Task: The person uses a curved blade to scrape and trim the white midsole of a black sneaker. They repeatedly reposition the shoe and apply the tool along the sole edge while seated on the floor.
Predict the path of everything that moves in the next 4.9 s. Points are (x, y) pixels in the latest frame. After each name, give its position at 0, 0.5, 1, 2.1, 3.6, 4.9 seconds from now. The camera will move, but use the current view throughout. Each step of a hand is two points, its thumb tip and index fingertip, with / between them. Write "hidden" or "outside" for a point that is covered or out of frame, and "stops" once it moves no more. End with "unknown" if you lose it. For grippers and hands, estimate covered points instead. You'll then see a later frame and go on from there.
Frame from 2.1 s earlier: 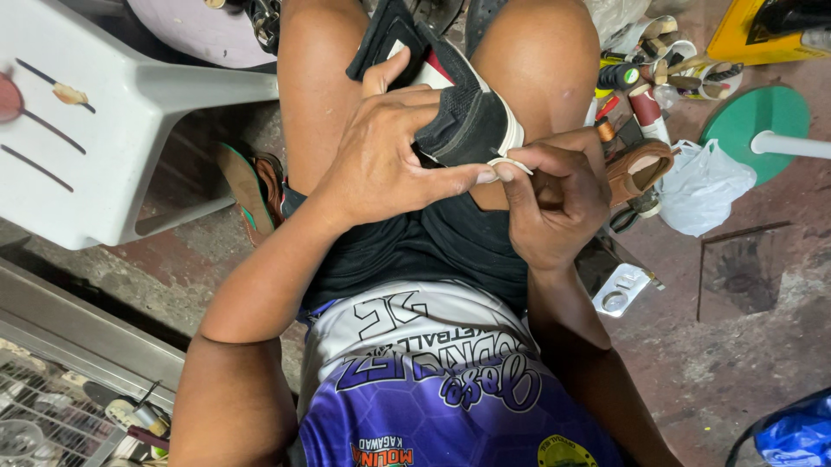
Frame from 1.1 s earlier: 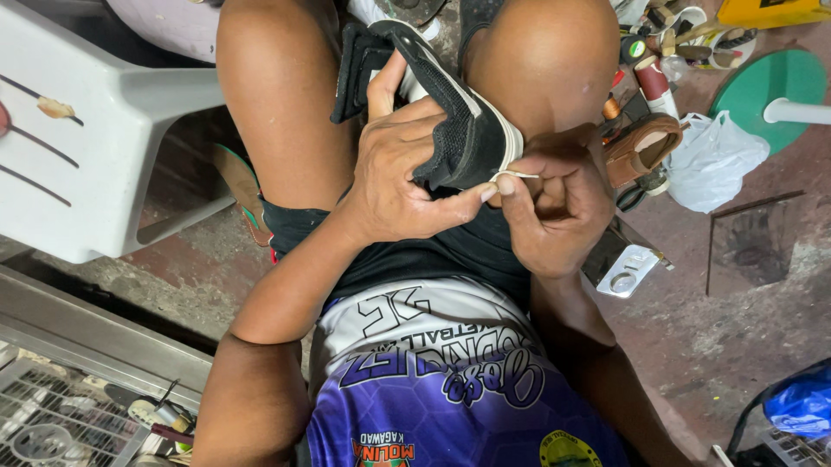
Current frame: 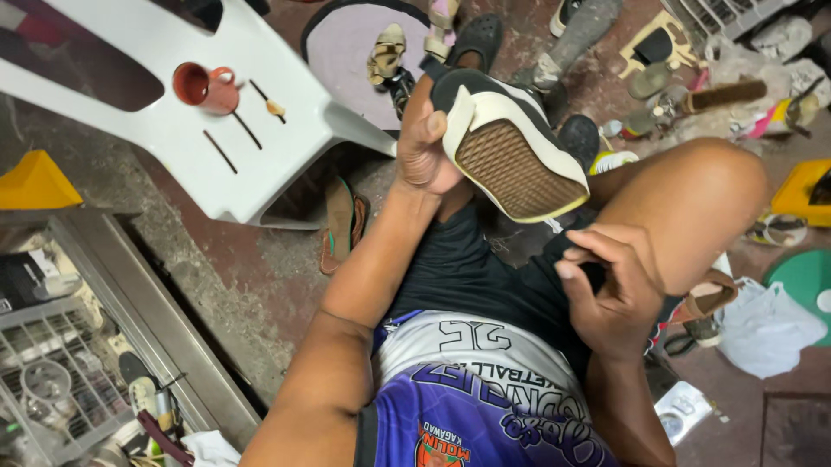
black sneaker with white midsole: (509, 145) (510, 177) (479, 148) (453, 111) (466, 121) (515, 116)
left hand: (438, 127)/(459, 72) (450, 127)/(490, 104) (431, 130)/(452, 106) (409, 101)/(419, 83) (427, 124)/(429, 100) (489, 115)/(477, 110)
right hand: (560, 255)/(577, 234) (606, 253)/(624, 242) (676, 298)/(684, 292) (632, 273)/(628, 271) (582, 312)/(572, 312) (576, 316)/(579, 321)

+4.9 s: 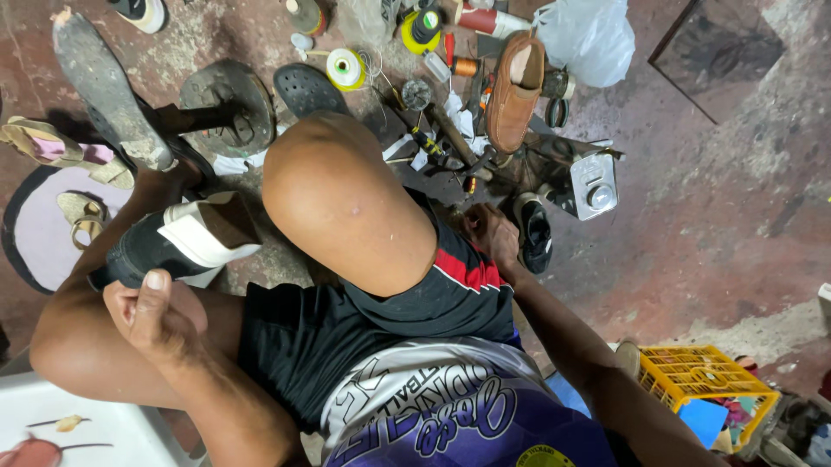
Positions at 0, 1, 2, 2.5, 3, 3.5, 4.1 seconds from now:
black sneaker with white midsole: (179, 244) (191, 251) (188, 241) (172, 237) (172, 237) (180, 236) (198, 229)
brown leather loafer: (514, 91) (514, 91) (514, 91) (520, 88) (579, 79) (664, 58) (630, 75)
left hand: (156, 285)/(147, 292) (196, 288)/(194, 282) (165, 285)/(150, 285) (149, 272)/(140, 299) (149, 270)/(149, 282) (151, 272)/(147, 299) (181, 275)/(168, 267)
right hand: (464, 217)/(471, 215) (468, 226)/(471, 221) (465, 219)/(468, 209) (502, 122)/(523, 120) (578, 132)/(571, 130) (651, 77)/(631, 68) (515, 82)/(530, 87)

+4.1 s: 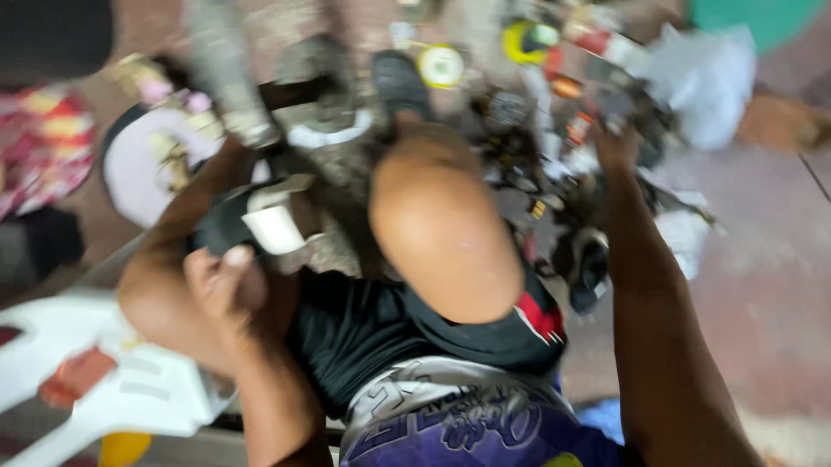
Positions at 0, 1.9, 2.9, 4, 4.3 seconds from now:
black sneaker with white midsole: (257, 218) (218, 303) (239, 349) (243, 318) (240, 322)
curved knife with dark handle: hidden (549, 370) (370, 373) (366, 351) (364, 351)
left hand: (236, 261)/(225, 250) (144, 281)/(197, 273) (294, 419)/(246, 374) (312, 378)/(283, 352) (310, 383)/(280, 354)
right hand: (591, 109)/(606, 115) (640, 396)/(594, 324) (326, 376)/(329, 361) (327, 359)/(335, 350) (326, 363)/(336, 352)

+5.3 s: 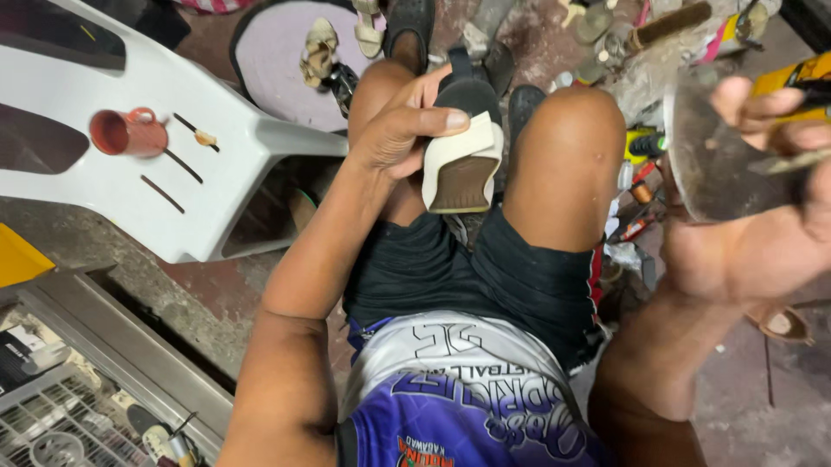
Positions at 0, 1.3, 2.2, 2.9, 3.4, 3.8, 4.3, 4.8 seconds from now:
black sneaker with white midsole: (464, 140) (450, 145) (449, 145) (459, 142) (464, 156) (481, 162) stops
curved knife with dark handle: (740, 162) (560, 131) (559, 143) (545, 222) (553, 280) (529, 294) (520, 297) (528, 297)
left hand: (455, 119)/(483, 80) (454, 117)/(484, 70) (457, 119)/(484, 72) (470, 166)/(479, 101) (477, 220)/(476, 147) (486, 225)/(485, 166) (492, 224)/(478, 177) (493, 228)/(477, 179)
right hand: outside/(816, 137) (508, 118)/(520, 99) (509, 126)/(520, 108) (505, 201)/(535, 170) (514, 261)/(541, 236) (508, 271)/(528, 263) stops

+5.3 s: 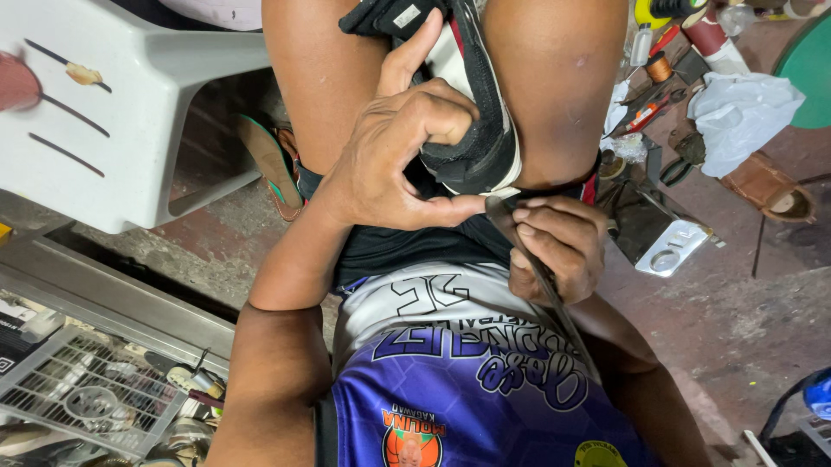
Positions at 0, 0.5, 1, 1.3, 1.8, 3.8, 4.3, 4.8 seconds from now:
black sneaker with white midsole: (470, 110) (461, 107) (461, 102) (459, 103) (461, 103) hidden (429, 26) (434, 77)
curved knife with dark handle: (535, 270) (550, 265) (548, 264) (546, 265) (548, 266) hidden outside (692, 26)
left hand: (488, 200)/(458, 139) (484, 191)/(460, 128) stops
right hand: (511, 250)/(531, 230) (514, 244)/(538, 227) (509, 235)/(529, 216) (507, 235)/(529, 215) (508, 237)/(530, 219) outside outside (630, 16)/outside

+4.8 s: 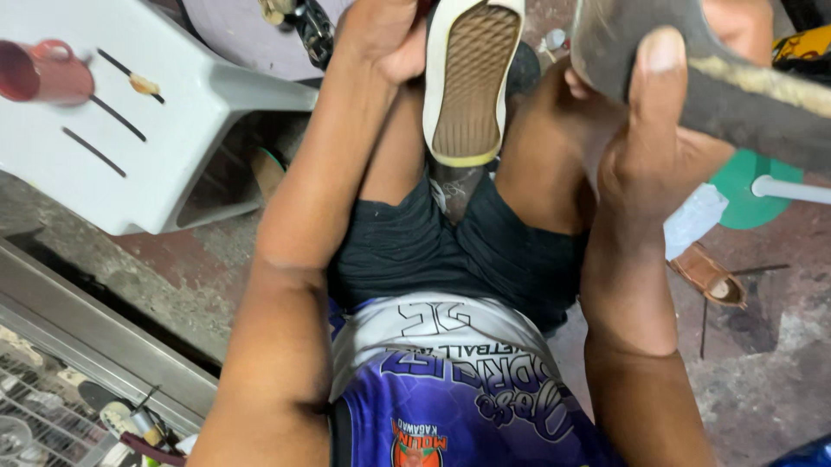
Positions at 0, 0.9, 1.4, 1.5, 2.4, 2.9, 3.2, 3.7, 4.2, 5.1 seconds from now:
black sneaker with white midsole: (468, 107) (468, 180) (443, 175) (439, 173) (464, 160) (491, 161) (493, 173) (498, 169) (494, 167) (484, 196)
curved knife with dark handle: (695, 71) (688, 181) (689, 223) (653, 210) (662, 257) (662, 257) (662, 257) (662, 257) hidden hidden
dark metal scissors: (633, 176) (633, 176) (633, 176) (633, 176) (633, 176) (633, 176) (633, 176) (633, 176) (683, 198) (576, 134)
right hand: (658, 55)/(657, 48) (673, 180)/(682, 153) (668, 201)/(665, 193) (633, 198)/(633, 199) (611, 195)/(632, 205) (604, 200)/(615, 203) (626, 190)/(635, 194) (649, 171)/(656, 176) (688, 186)/(696, 190) (561, 216)/(543, 183)

